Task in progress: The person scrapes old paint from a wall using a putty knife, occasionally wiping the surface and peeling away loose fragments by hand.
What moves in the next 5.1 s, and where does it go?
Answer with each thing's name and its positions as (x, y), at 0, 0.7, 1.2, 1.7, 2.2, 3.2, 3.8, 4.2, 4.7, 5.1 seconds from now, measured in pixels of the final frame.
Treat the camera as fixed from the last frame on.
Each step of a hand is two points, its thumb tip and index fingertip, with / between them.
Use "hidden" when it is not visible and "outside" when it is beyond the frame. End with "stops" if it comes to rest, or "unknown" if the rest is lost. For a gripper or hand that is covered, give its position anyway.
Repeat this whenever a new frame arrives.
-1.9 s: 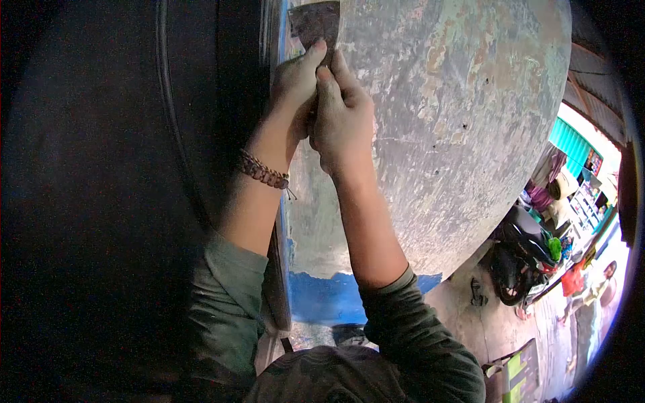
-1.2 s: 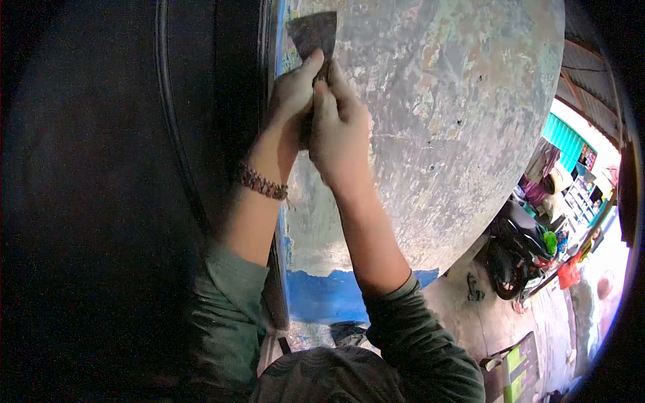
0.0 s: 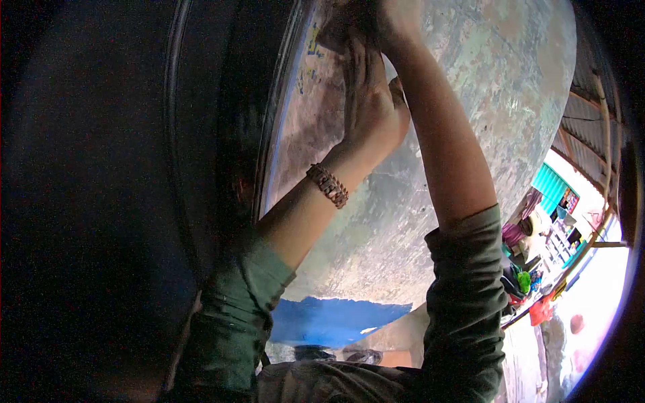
metal putty knife: (349, 22) (346, 16) (350, 15) (343, 21) (345, 25) (350, 25) (339, 32) (328, 49) (332, 60) (322, 86)
left hand: (401, 82)/(371, 30) (381, 104)/(362, 51) (383, 105)/(359, 48) (379, 107)/(353, 50) (374, 118)/(351, 60) (356, 142)/(330, 85) (341, 147)/(328, 91) (345, 157)/(325, 101) (330, 174)/(310, 127) (323, 196)/(309, 154)
right hand: outside outside outside outside outside outside outside outside (334, 8)/outside (344, 13)/outside

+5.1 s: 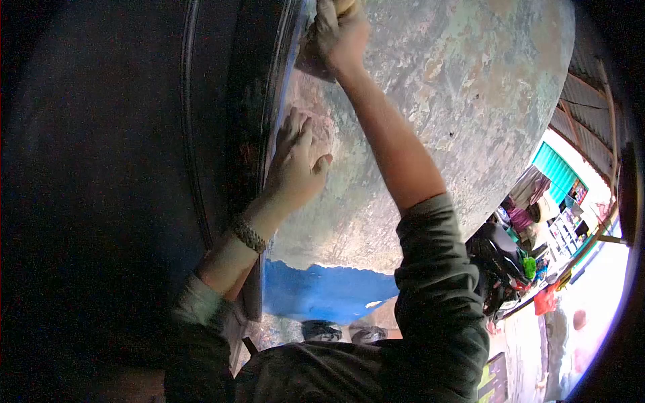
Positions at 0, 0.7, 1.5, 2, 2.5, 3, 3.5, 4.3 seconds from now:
metal putty knife: (316, 54) (329, 309) (418, 268) (445, 271) (414, 317) (392, 353) (414, 334) (437, 283)
left hand: (322, 153)/(308, 115) (318, 204)/(312, 202) (472, 149)/(476, 115) (480, 97)/(481, 64) (341, 347)/(335, 347) (382, 356)/(394, 347) (409, 336)/(413, 333) (450, 288)/(436, 279)
right hand: outside (328, 284)/(333, 284) (432, 307)/(429, 288) (452, 301)/(448, 287) (421, 341)/(417, 331) (409, 373)/(398, 363) (433, 344)/(422, 338) (451, 290)/(446, 286)

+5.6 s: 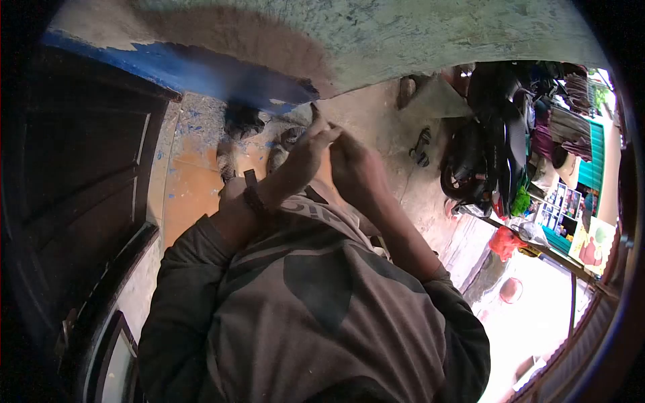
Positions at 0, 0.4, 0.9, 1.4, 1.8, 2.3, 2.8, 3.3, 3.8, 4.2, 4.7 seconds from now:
metal putty knife: (319, 117) (332, 127) (320, 116) (325, 118) (340, 133) (327, 124) (324, 122) (312, 113) (317, 112) (303, 111) (261, 169)
left hand: (336, 127)/(338, 112) (355, 145)/(356, 133) (343, 142)/(341, 141) (348, 140)/(348, 138) (353, 144)/(353, 131) (350, 143)/(351, 138) (350, 146)/(346, 133) (339, 139)/(336, 128) (332, 132)/(329, 132) (322, 135)/(322, 134) (253, 193)/(247, 194)
right hand: (335, 140)/(332, 131) (347, 167)/(344, 144) (332, 166)/(330, 146) (336, 162)/(335, 152) (351, 168)/(346, 166) (338, 158)/(336, 158) (341, 153)/(342, 159) (333, 155)/(331, 137) (329, 153)/(329, 143) (314, 158)/(316, 147) (264, 198)/(272, 193)

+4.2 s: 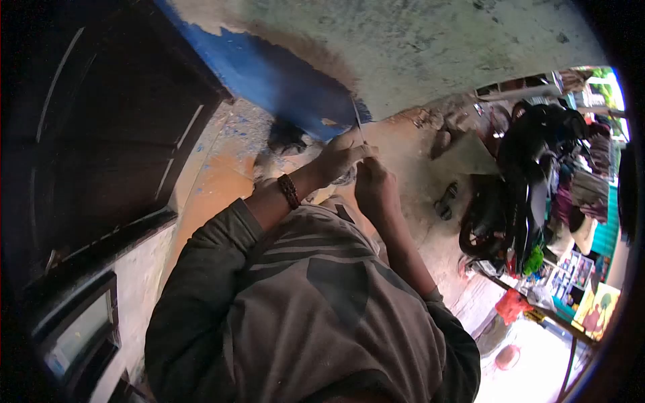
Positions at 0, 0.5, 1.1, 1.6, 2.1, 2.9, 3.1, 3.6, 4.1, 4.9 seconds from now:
metal putty knife: (359, 123) (303, 176) (265, 238) (277, 216) (288, 134) (283, 134) (294, 148) (350, 192) (372, 169) (311, 129)
closed black plastic bag: (286, 139) (286, 139) (286, 139) (286, 139) (282, 145) (282, 152) (289, 171) (330, 211) (341, 212) (341, 212)
left hand: (371, 145)/(371, 146) (286, 200)/(280, 201) (236, 253)/(236, 254) (240, 231)/(237, 232) (268, 143)/(267, 146) (280, 146)/(276, 138) (278, 146)/(276, 148) (307, 144)/(304, 146) (341, 129)/(344, 122) (308, 127)/(311, 125)
right hand: (360, 165)/(362, 158) (299, 202)/(308, 200) (270, 249)/(274, 249) (274, 237)/(280, 237) (289, 147)/(298, 138) (287, 150)/(289, 145) (299, 164)/(301, 162) (339, 209)/(342, 207) (357, 174)/(360, 175) (305, 138)/(298, 141)

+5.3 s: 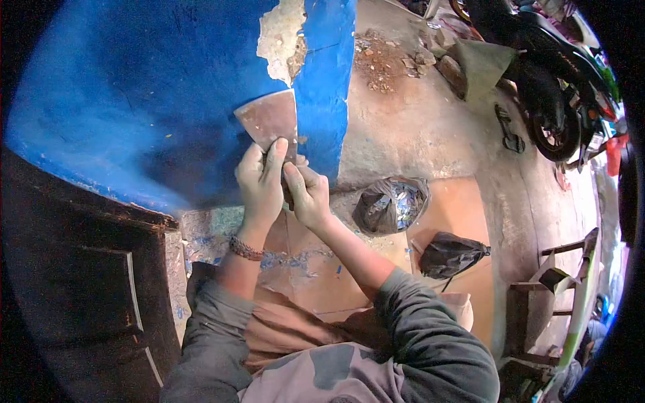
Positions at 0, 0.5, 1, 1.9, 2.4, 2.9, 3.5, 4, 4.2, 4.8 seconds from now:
metal putty knife: (275, 128) (272, 142) (251, 105) (258, 79) (252, 57) (246, 77) (263, 33) (263, 56) (274, 14) (258, 47)
left hand: (280, 139)/(287, 145) (273, 146)/(274, 159) (255, 115)/(269, 121) (267, 85)/(278, 102) (255, 62)/(268, 91) (255, 83)/(263, 105) (275, 38)/(285, 72) (271, 63)/(276, 92) (288, 24)/(294, 60) (268, 50)/(269, 76)
right hand: (292, 164)/(287, 182) (279, 178)/(276, 167) (284, 166)/(274, 153) (286, 167)/(269, 163) (274, 158)/(252, 152) (268, 162)/(254, 165) (280, 147)/(264, 143) (284, 144)/(262, 147) (289, 131)/(268, 114) (275, 153)/(263, 126)

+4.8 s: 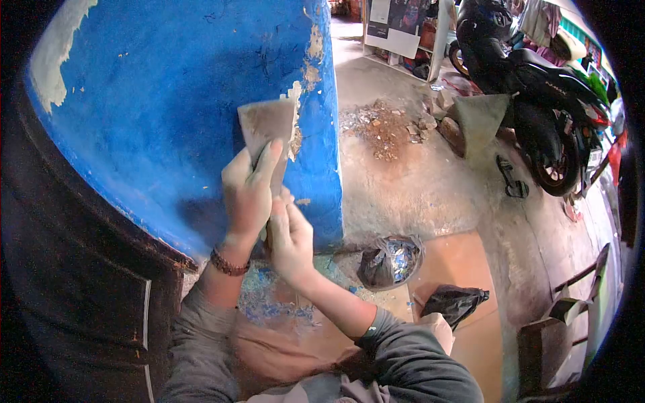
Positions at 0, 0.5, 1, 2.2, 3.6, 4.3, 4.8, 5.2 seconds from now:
metal putty knife: (269, 135) (270, 137) (290, 140) (327, 167) (298, 166) (291, 153) (289, 139) (294, 119)
left hand: (274, 139)/(276, 154) (277, 143)/(282, 160) (296, 149)/(297, 165) (330, 177)/(331, 175) (304, 169)/(310, 179) (300, 161)/(304, 172) (296, 147)/(301, 163) (305, 130)/(313, 141)
right hand: (278, 204)/(273, 187) (271, 207)/(263, 195) (290, 204)/(284, 198) (326, 212)/(317, 205) (311, 215)/(304, 204) (304, 211)/(296, 202) (297, 202)/(291, 194) (309, 184)/(305, 175)

